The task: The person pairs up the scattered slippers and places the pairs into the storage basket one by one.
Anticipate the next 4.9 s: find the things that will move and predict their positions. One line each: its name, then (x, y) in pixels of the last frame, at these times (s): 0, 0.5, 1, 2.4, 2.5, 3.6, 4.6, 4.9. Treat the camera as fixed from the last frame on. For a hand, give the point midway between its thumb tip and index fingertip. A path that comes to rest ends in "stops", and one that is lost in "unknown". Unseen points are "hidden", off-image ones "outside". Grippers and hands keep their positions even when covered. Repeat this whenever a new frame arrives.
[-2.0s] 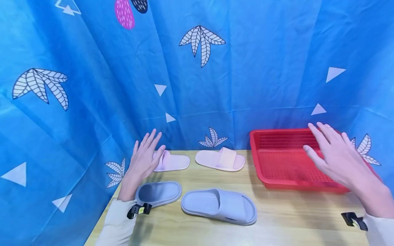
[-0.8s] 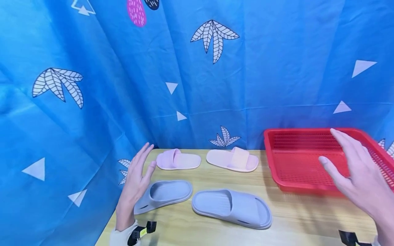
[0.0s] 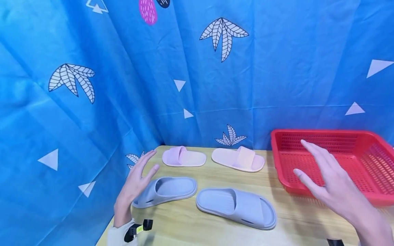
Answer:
gray slide slipper: (164, 191) (164, 191) (164, 191) (164, 191) (164, 191) (169, 189) (166, 187) (165, 180)
left hand: (153, 160) (152, 170) (155, 175) (160, 188) (161, 188) (159, 190) (158, 188) (156, 182)
right hand: (298, 159) (282, 164) (267, 170) (238, 198) (238, 201) (239, 210) (238, 207) (242, 204)

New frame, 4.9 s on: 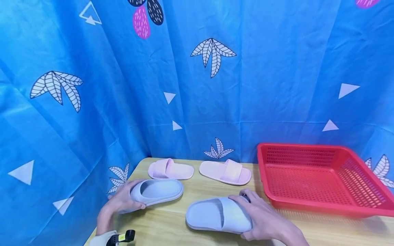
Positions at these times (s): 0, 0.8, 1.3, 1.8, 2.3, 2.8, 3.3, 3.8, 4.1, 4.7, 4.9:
gray slide slipper: (152, 193) (156, 173) (161, 164) (164, 156) (166, 149) (177, 148) (182, 149) (186, 150) (188, 151) (193, 153) (194, 153)
gray slide slipper: (224, 215) (250, 188) (272, 173) (292, 163) (304, 157) (298, 155) (289, 157) (279, 161) (276, 161) (267, 165) (263, 165)
left hand: (142, 195) (145, 176) (148, 167) (152, 159) (153, 153) (163, 153) (168, 153) (174, 155) (177, 156) (182, 158) (183, 158)
right hand: (231, 217) (261, 193) (286, 181) (311, 170) (329, 163) (323, 161) (316, 166) (304, 171) (301, 170) (290, 173) (285, 173)

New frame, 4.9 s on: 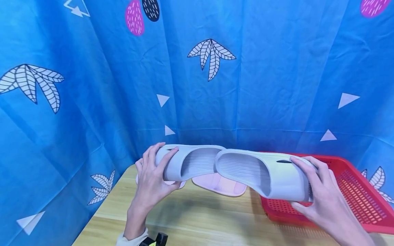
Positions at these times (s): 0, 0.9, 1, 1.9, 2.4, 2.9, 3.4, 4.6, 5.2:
gray slide slipper: (191, 161) (192, 162) (193, 162) (195, 164) (195, 167) (196, 170) (196, 171) (201, 175) (205, 177)
gray slide slipper: (267, 174) (258, 174) (256, 175) (250, 176) (247, 177) (244, 180) (242, 182) (241, 184) (241, 185)
left hand: (179, 167) (182, 168) (182, 168) (189, 170) (188, 171) (190, 174) (192, 175) (200, 179) (204, 181)
right hand: (290, 183) (281, 183) (280, 183) (274, 184) (272, 184) (262, 185) (264, 188) (260, 189) (257, 190)

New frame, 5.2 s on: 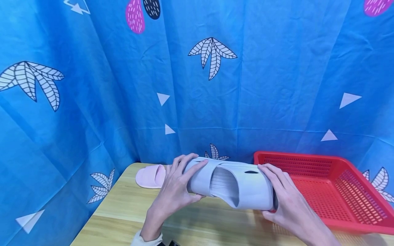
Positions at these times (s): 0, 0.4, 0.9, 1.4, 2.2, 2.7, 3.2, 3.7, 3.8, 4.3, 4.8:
gray slide slipper: (205, 176) (208, 177) (206, 179) (208, 180) (210, 182) (204, 179) (202, 174) (201, 173) (201, 173) (197, 171) (200, 171)
gray slide slipper: (241, 184) (241, 186) (238, 186) (237, 187) (237, 187) (234, 182) (232, 177) (231, 175) (230, 175) (227, 171) (230, 169)
left hand: (205, 181) (208, 182) (207, 182) (211, 184) (211, 185) (206, 182) (204, 177) (202, 176) (202, 176) (198, 174) (201, 173)
right hand: (258, 189) (255, 190) (252, 190) (248, 190) (247, 190) (263, 191) (287, 193) (308, 203) (312, 204) (321, 212) (321, 218)

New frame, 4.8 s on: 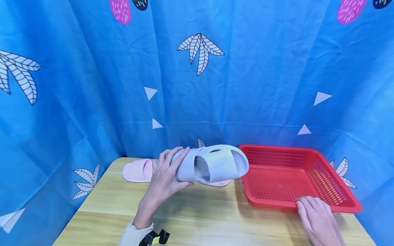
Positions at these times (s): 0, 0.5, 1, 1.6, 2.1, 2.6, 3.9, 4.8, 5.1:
gray slide slipper: (188, 165) (213, 165) (237, 160) (264, 160) (278, 165) (286, 175) (283, 187) (287, 193) (287, 193)
gray slide slipper: (216, 163) (240, 163) (263, 155) (292, 154) (305, 164) (309, 176) (309, 189) (313, 191) (313, 191)
left hand: (189, 168) (210, 170) (229, 163) (252, 159) (263, 165) (270, 174) (269, 192) (253, 178) (239, 172)
right hand: (295, 204) (295, 204) (295, 204) (294, 204) (290, 203) (290, 204) (289, 204) (285, 196) (273, 184)

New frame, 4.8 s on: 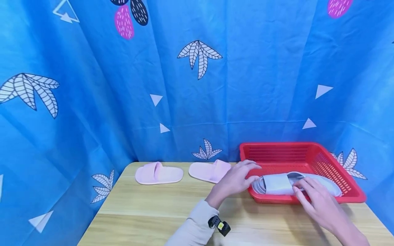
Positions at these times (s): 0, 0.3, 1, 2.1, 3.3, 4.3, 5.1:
pink slide slipper: (159, 174) (159, 174) (159, 174) (159, 174) (162, 174) (160, 176) (155, 167)
pink slide slipper: (212, 172) (212, 172) (212, 172) (212, 172) (212, 171) (211, 172) (209, 154)
left hand: (258, 174) (244, 169) (211, 164) (161, 165) (155, 172) (151, 175) (145, 167)
right hand: (291, 190) (278, 179) (253, 170) (220, 168) (214, 170) (212, 173) (211, 155)

